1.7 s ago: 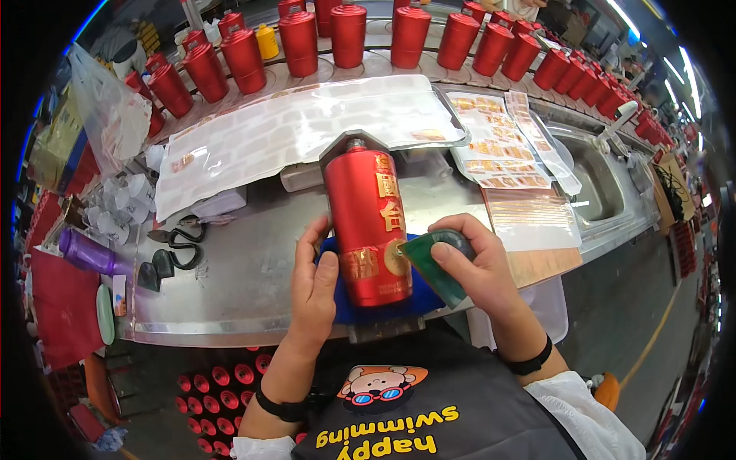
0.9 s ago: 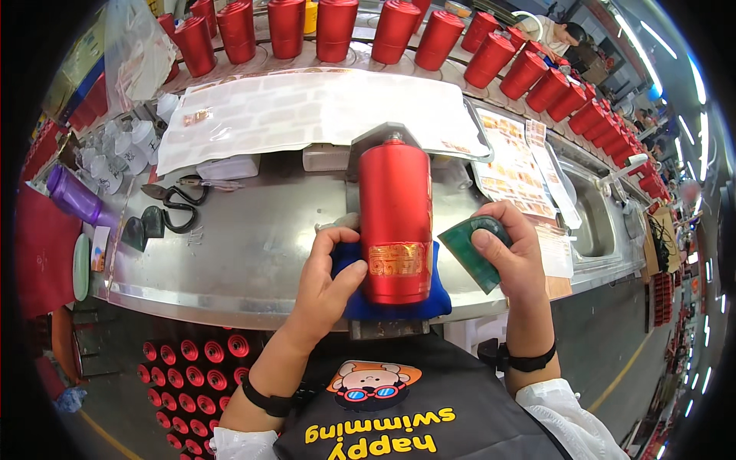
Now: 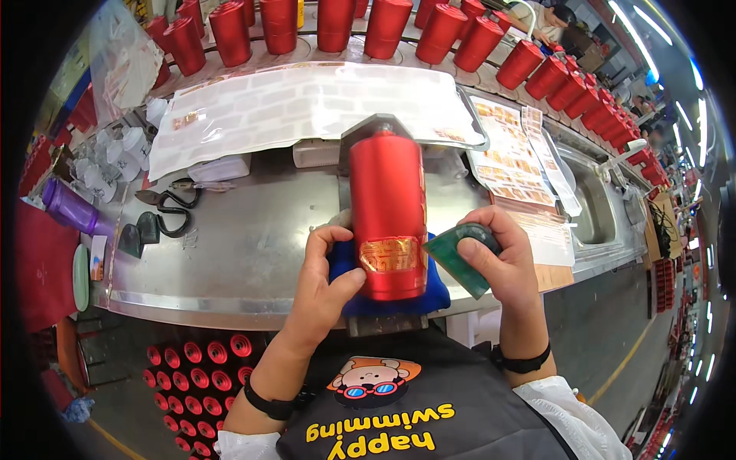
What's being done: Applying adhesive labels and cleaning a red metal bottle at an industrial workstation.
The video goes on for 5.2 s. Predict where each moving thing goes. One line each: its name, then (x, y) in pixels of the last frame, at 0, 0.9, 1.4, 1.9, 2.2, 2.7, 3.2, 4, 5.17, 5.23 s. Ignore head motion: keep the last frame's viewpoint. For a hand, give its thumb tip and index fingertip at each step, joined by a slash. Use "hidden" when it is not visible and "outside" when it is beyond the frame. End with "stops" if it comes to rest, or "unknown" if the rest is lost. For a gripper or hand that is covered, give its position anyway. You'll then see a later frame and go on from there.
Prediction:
green plastic scraper: (462, 255) (463, 257) (446, 221) hidden hidden hidden hidden hidden hidden hidden
gold patterned label: (388, 254) (391, 254) (393, 254) (392, 253) (407, 254) (385, 251) (380, 251) stops
left hand: (363, 271)/(348, 233) (363, 269)/(355, 264) (359, 266)/(357, 255) (358, 257)/(347, 216) (377, 253)/(382, 210) (352, 248)/(347, 210) (349, 248)/(344, 213) stops
right hand: (460, 245)/(462, 228) (463, 245)/(463, 231) (450, 246)/(438, 219) (412, 242)/(424, 192) (419, 236)/(424, 192) (386, 262)/(424, 192) (383, 258)/(424, 193) (398, 243)/(422, 192) stops

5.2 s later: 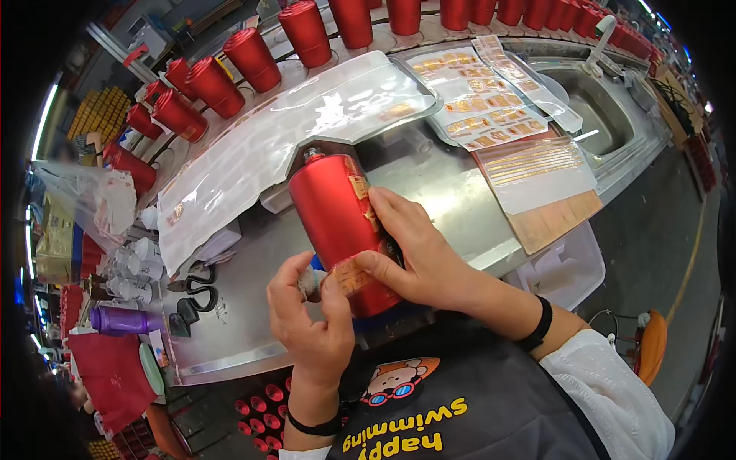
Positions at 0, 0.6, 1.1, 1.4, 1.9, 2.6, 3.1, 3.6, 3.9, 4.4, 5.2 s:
gold patterned label: (351, 275) (353, 274) (357, 272) (357, 273) (358, 272) (366, 269) (361, 271) stops
left hand: (322, 281)/(304, 255) (324, 281)/(307, 256) (328, 278)/(309, 255) (331, 277)/(310, 256) (334, 277)/(316, 260) (343, 269)/(328, 258) (338, 274)/(331, 259) (338, 280)/(332, 280) (339, 280)/(328, 277) (335, 273)/(335, 281) (340, 276)/(344, 285)

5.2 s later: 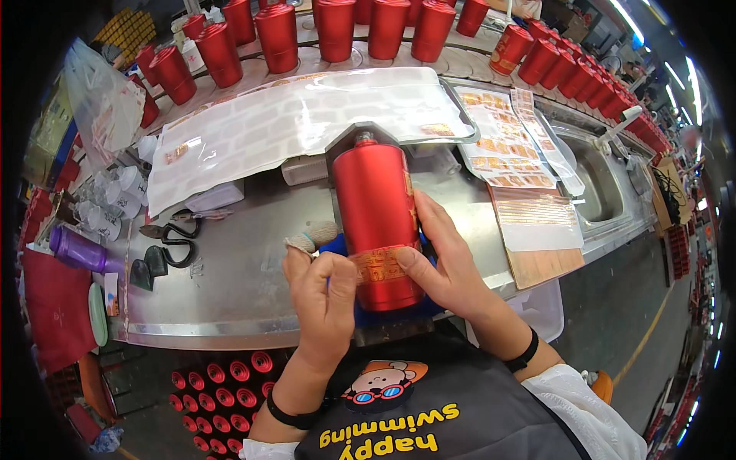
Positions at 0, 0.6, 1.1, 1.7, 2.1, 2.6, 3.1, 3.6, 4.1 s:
green plastic scraper: hidden hidden hidden hidden hidden hidden (391, 274) (432, 289) (435, 257)
left hand: (357, 265)/(354, 275) (363, 264)/(355, 275) (362, 265)/(355, 276) (399, 311)/(378, 266) (390, 310)/(353, 267) (387, 306)/(356, 260) (388, 301)/(341, 255) (388, 307)/(365, 267) (389, 307)/(342, 259)
right hand: (396, 256)/(415, 191) (390, 263)/(416, 192) (389, 262)/(417, 192) (406, 248)/(416, 191) (410, 245)/(415, 190) (416, 240)/(415, 193) (419, 299)/(411, 286) (433, 285)/(429, 266) (441, 239)/(436, 235)

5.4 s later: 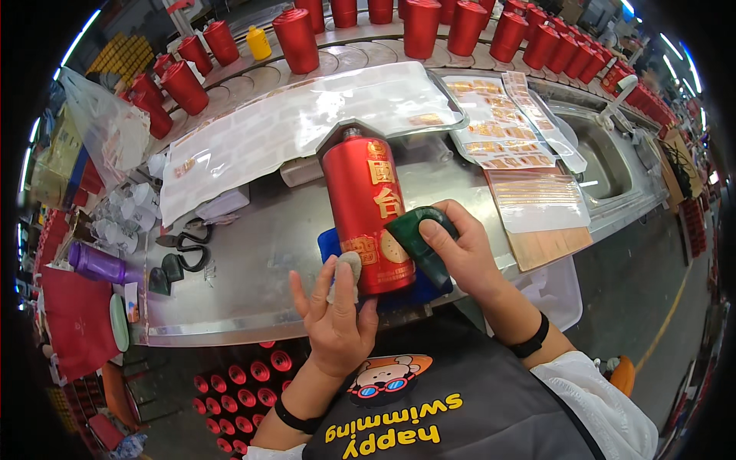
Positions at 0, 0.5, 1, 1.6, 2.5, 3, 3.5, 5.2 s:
green plastic scraper: (421, 243) (421, 241) (434, 236) (443, 232) (403, 200) (445, 207) hidden (429, 214)
gold patterned label: hidden hidden (396, 243) (380, 248) (377, 249) (377, 249) (380, 249) (384, 247)
left hand: (371, 300)/(348, 266) (384, 288)/(356, 240) (381, 288)/(327, 240) (382, 291)/(326, 234) (369, 304)/(317, 238) (368, 306)/(321, 240) (366, 297)/(347, 249) (355, 236)/(334, 198)
right hand: (422, 224)/(420, 221) (422, 226)/(420, 224) (440, 218)/(434, 215) (441, 223)/(435, 203) (404, 212)/(389, 199) (444, 222)/(426, 205) (403, 247)/(412, 244) (411, 249)/(417, 245)

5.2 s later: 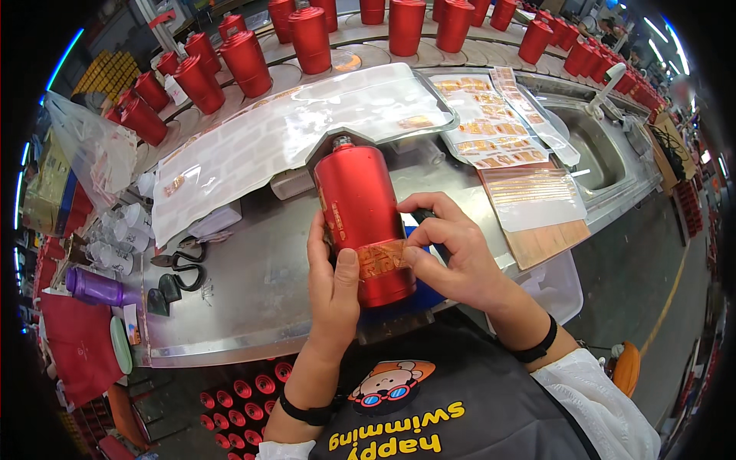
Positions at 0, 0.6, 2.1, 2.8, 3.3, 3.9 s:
green plastic scraper: (425, 221) (425, 221) (392, 243) (413, 244) stops
left hand: (352, 248)/(327, 209) (354, 247)/(325, 211) (349, 246)/(324, 208) (326, 266)/(306, 221) (390, 311)/(344, 275) (364, 310)/(333, 286)
right hand: (409, 257)/(415, 253) (412, 252)/(415, 251) (396, 235)/(392, 202) (411, 248)/(405, 230) (408, 238)/(407, 228) (410, 236)/(407, 228)

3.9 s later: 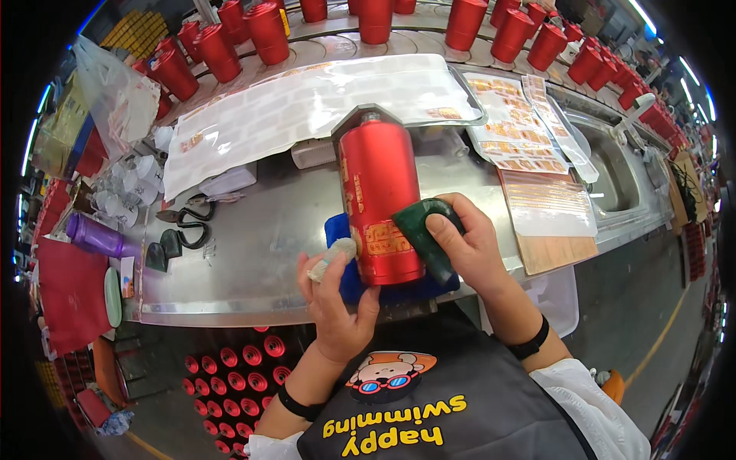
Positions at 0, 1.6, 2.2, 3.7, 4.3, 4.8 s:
green plastic scraper: (427, 233) (409, 195) (391, 272) (425, 238) stops
left hand: (369, 290)/(342, 260) (389, 277)/(341, 232) (391, 280)/(352, 246) (382, 279)/(341, 226) (395, 289)/(405, 264) (397, 298)/(401, 261)
right hand: (427, 221)/(424, 214) (405, 220)/(407, 202) (426, 302)/(404, 286) (432, 226)/(430, 222) (426, 230)/(428, 224) (425, 228)/(429, 222)

